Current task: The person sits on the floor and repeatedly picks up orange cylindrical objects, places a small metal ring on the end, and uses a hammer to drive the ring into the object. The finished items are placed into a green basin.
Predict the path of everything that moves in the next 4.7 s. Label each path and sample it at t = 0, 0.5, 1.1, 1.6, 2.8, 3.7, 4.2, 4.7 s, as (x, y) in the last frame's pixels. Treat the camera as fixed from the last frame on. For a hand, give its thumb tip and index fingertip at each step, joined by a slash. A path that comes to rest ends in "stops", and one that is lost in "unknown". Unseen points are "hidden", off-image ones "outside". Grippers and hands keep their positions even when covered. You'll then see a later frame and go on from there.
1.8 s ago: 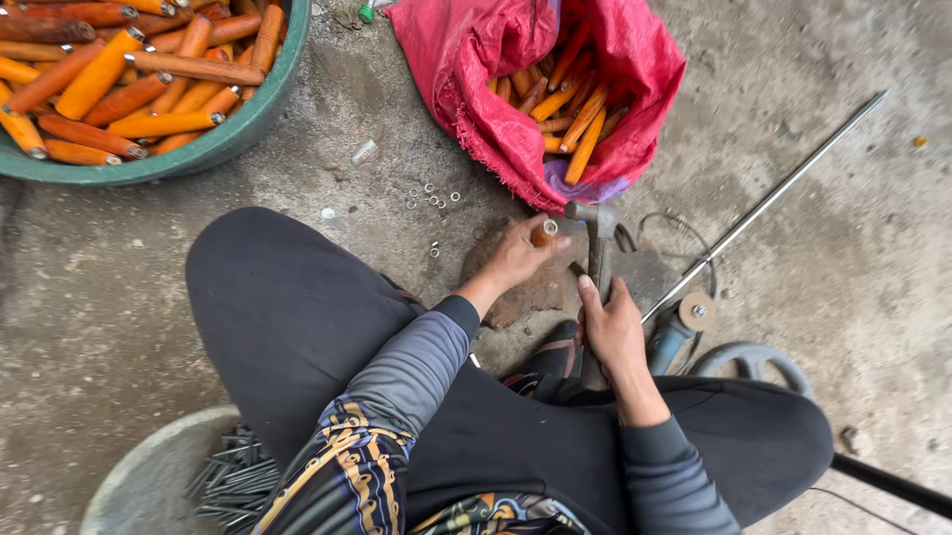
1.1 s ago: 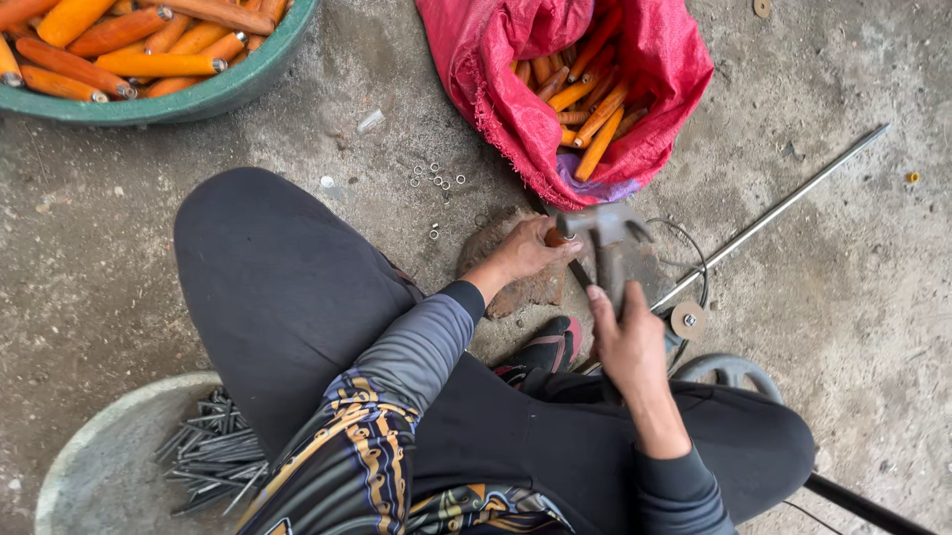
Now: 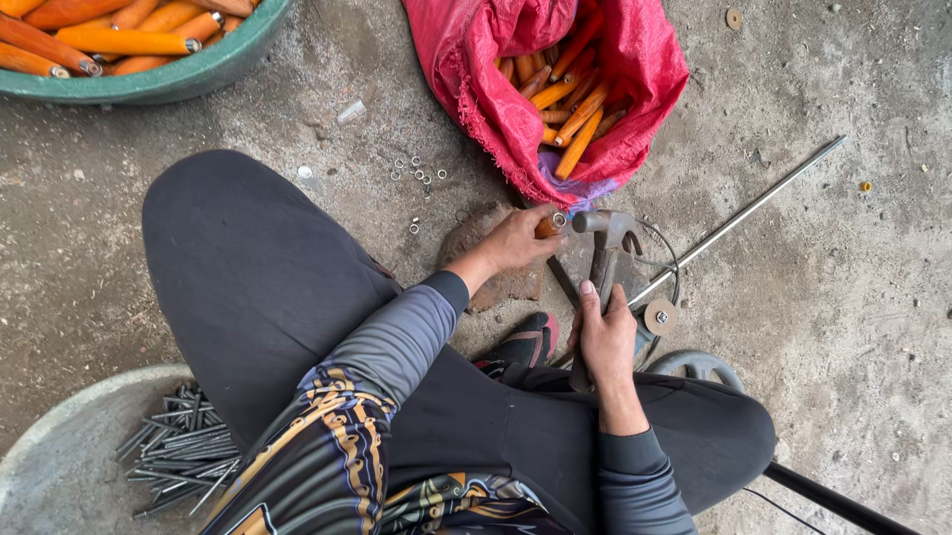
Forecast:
claw hammer: (602, 270) (617, 274) (569, 272) (611, 246) (600, 242) (560, 262) (564, 259) (564, 255)
orange wooden handle: (549, 226) (544, 231) (534, 234) (524, 236) (517, 210) hidden hidden hidden
left hand: (569, 239)/(565, 213) (562, 249)/(555, 232) (559, 254)/(571, 222) (569, 211)/(555, 191) (539, 222)/(522, 225) (534, 245)/(532, 232) stops
right hand: (585, 283)/(586, 304) (590, 294)/(599, 299) (552, 290)/(577, 291) (605, 245)/(597, 270) (579, 247)/(584, 253) (543, 272)/(565, 280) (550, 267)/(568, 279) (548, 265)/(569, 275)

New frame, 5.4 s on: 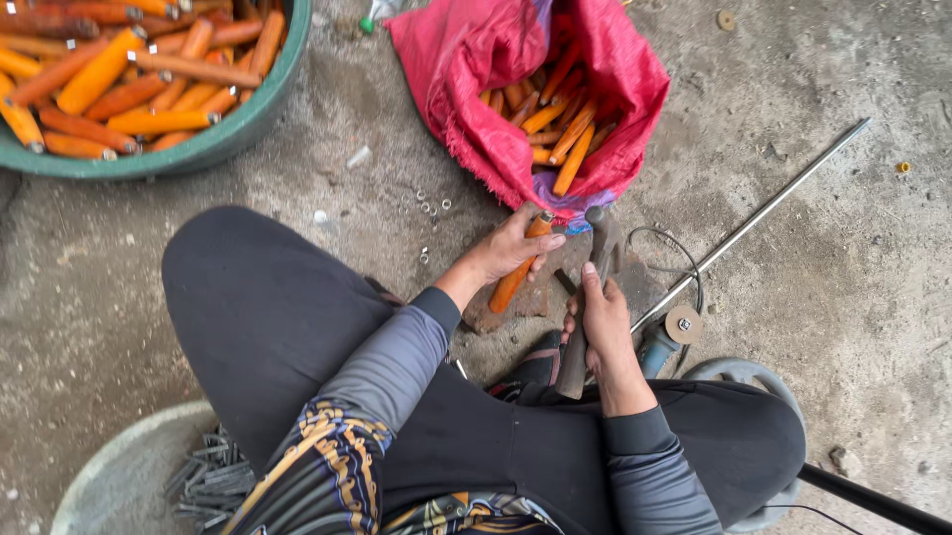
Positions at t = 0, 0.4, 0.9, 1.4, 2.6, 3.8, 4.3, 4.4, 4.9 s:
claw hammer: (592, 282) (551, 302) (520, 288) (521, 306) (542, 276) stops
orange wooden handle: (519, 266) (536, 256) (448, 196) outside stops
left hand: (557, 243)/(556, 216) (542, 207)/(562, 221) (407, 160)/(412, 165) (223, 91)/(224, 95) (378, 168)/(393, 174) (448, 178)/(428, 166) (456, 162)/(444, 160) stops
right hand: (587, 266)/(579, 286) (539, 290)/(545, 309) (514, 283)/(532, 266) (504, 274)/(519, 257) (512, 296)/(521, 278) (516, 301)/(525, 285) stops

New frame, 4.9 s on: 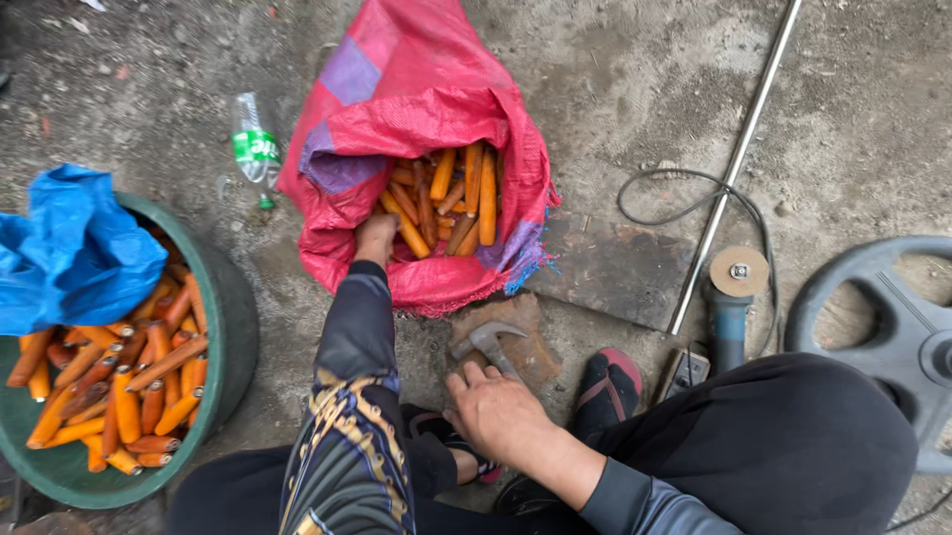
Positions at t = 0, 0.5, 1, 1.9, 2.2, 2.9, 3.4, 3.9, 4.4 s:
claw hammer: (492, 348) (492, 348) (492, 348) (492, 348) (492, 348) (526, 395) (552, 353) (503, 400) (496, 403)
yellow-orange wooden handle: hidden hidden (442, 258) (373, 409) (382, 418) (407, 357) (465, 328) (483, 332) (487, 327)
small metal ring: hidden hidden hidden (312, 383) (323, 389) (383, 328) (465, 320) hidden hidden
left hand: (395, 208)/(390, 210) (416, 216)/(409, 225) (444, 318)/(449, 320) (281, 383)/(316, 371) (304, 385)/(328, 373) (425, 342)/(424, 341) (485, 326)/(483, 326) (507, 336)/(494, 317) (499, 339)/(493, 312)
right hand: (451, 417)/(459, 383) (454, 405)/(457, 369) (446, 322)/(479, 286) (391, 448)/(400, 389) (395, 455)/(399, 395) (484, 375)/(507, 333) (532, 369)/(551, 374) (502, 440)/(539, 431) (492, 441)/(528, 423)

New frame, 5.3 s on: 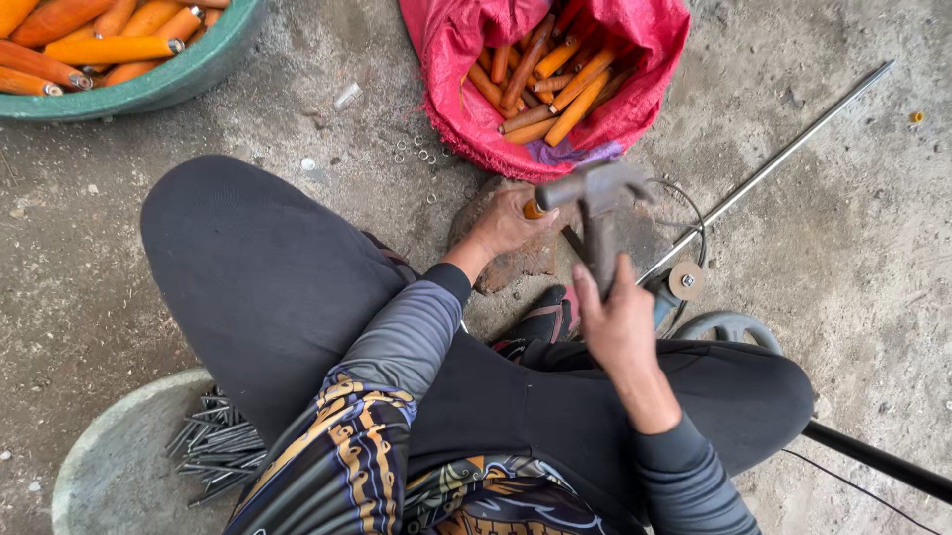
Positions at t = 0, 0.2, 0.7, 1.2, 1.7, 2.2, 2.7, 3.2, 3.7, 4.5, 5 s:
claw hammer: (599, 238) (564, 250) (566, 239) (615, 261) (599, 250) (583, 241) (584, 240) (587, 243) (590, 252) (555, 240) (527, 249)
yellow-orange wooden handle: (534, 210) (530, 219) (534, 211) (546, 196) (538, 207) (533, 207) (538, 212) (535, 213) (537, 199) (549, 190) (299, 70)
small metal ring: hidden hidden hidden (556, 188) (548, 205) hidden hidden hidden (547, 192) (548, 110) hidden
left hand: (553, 215)/(552, 202) (551, 223)/(553, 200) (551, 215)/(552, 185) (567, 211)/(558, 191) (557, 219)/(557, 208) (559, 226)/(562, 198) (556, 225)/(555, 210) (555, 223)/(560, 203) (558, 210)/(550, 183) (553, 139)/(550, 130) outside
right hand: (578, 271)/(597, 280) (550, 274)/(575, 272) (554, 270)/(574, 271) (590, 269)/(594, 267) (584, 262)/(587, 277) (571, 254)/(588, 263) (573, 258)/(590, 264) (576, 259)/(596, 267) (580, 251)/(578, 268) (539, 224)/(542, 236) (515, 257)/(541, 239)

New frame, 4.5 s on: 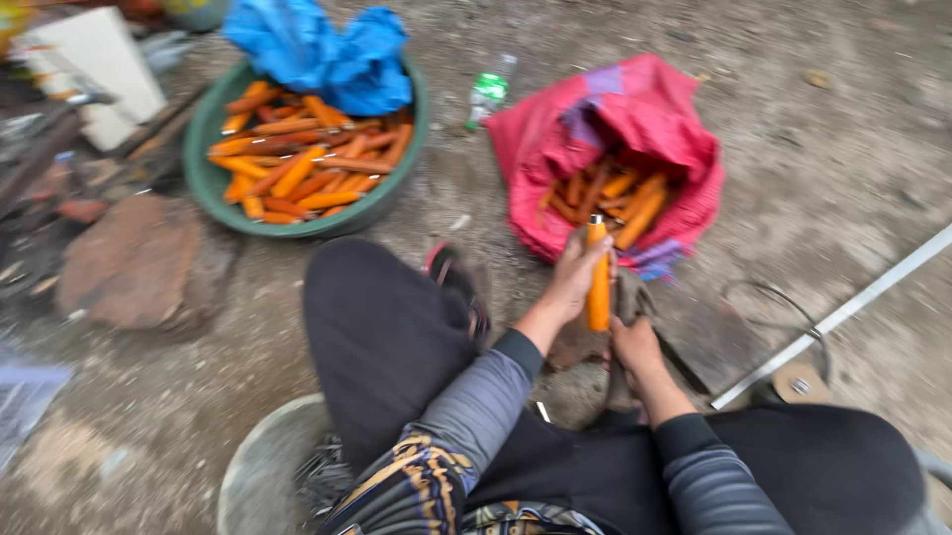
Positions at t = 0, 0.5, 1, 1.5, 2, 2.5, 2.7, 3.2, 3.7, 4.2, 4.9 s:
claw hammer: (625, 327) (612, 345) (617, 353) (616, 376) (616, 376) (616, 376) (616, 376) (616, 376) (616, 376) (616, 376) (603, 367)
yellow-orange wooden handle: (598, 275) (432, 207) (296, 152) (296, 152) (296, 152) (296, 152) (296, 152) (296, 152) (296, 152) (296, 152) hidden
reddish-orange wooden handle: hidden hidden hidden hidden hidden (657, 270) (637, 276) (622, 277) (607, 289) (600, 310) (570, 281)
small metal ring: hidden hidden hidden hidden hidden hidden hidden hidden (556, 284) (576, 294) (573, 271)
left hand: (601, 239)/(602, 234) (359, 104)/(322, 73) (486, 199)/(470, 177) (575, 259)/(568, 249) (600, 217)/(593, 236) (520, 311)/(507, 317) (488, 302)/(489, 298) (513, 298)/(508, 287) (545, 281)/(549, 288) (576, 289)/(579, 292) (590, 285)/(589, 282)
right hand: (609, 313)/(617, 327) (601, 351)/(627, 338) (595, 348)/(619, 334) (619, 309)/(624, 293) (621, 283)/(636, 279) (640, 265)/(652, 263) (623, 281)/(643, 274) (611, 287)/(628, 277) (610, 303)/(623, 286) (605, 323)/(617, 310) (590, 344)/(615, 321)

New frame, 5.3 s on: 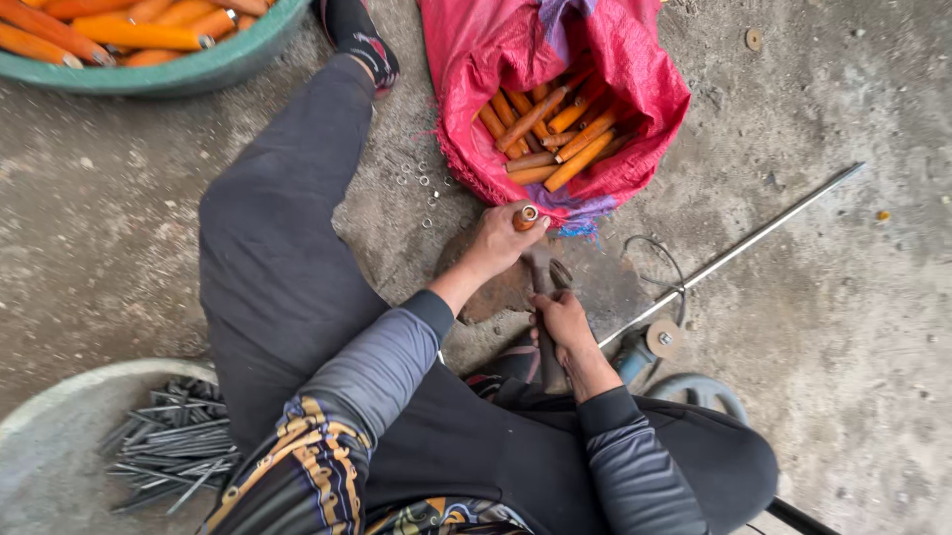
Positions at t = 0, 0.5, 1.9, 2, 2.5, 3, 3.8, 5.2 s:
claw hammer: (544, 297) (662, 300) (598, 300) (623, 293) (596, 313) (610, 302) (607, 295) (568, 326)
reddish-orange wooden handle: (524, 220) (555, 249) (564, 252) (564, 252) (563, 246) (556, 254) (550, 256) (571, 242)
small metal ring: (530, 213) (567, 247) (574, 249) (575, 250) (578, 239) (563, 251) hidden (578, 229)
left hand: (548, 221)/(536, 220) (564, 257)/(555, 250) (572, 270)/(572, 252) (573, 267)/(569, 254) (577, 265)/(564, 235) (577, 269)/(570, 254) (567, 271)/(562, 263) (593, 256)/(584, 248)
right hand: (533, 294)/(544, 304) (635, 308)/(636, 315) (577, 306)/(588, 314) (600, 307)/(607, 317) (581, 308)/(583, 319) (602, 297)/(596, 309) (589, 306)/(608, 316) (580, 296)/(566, 317)

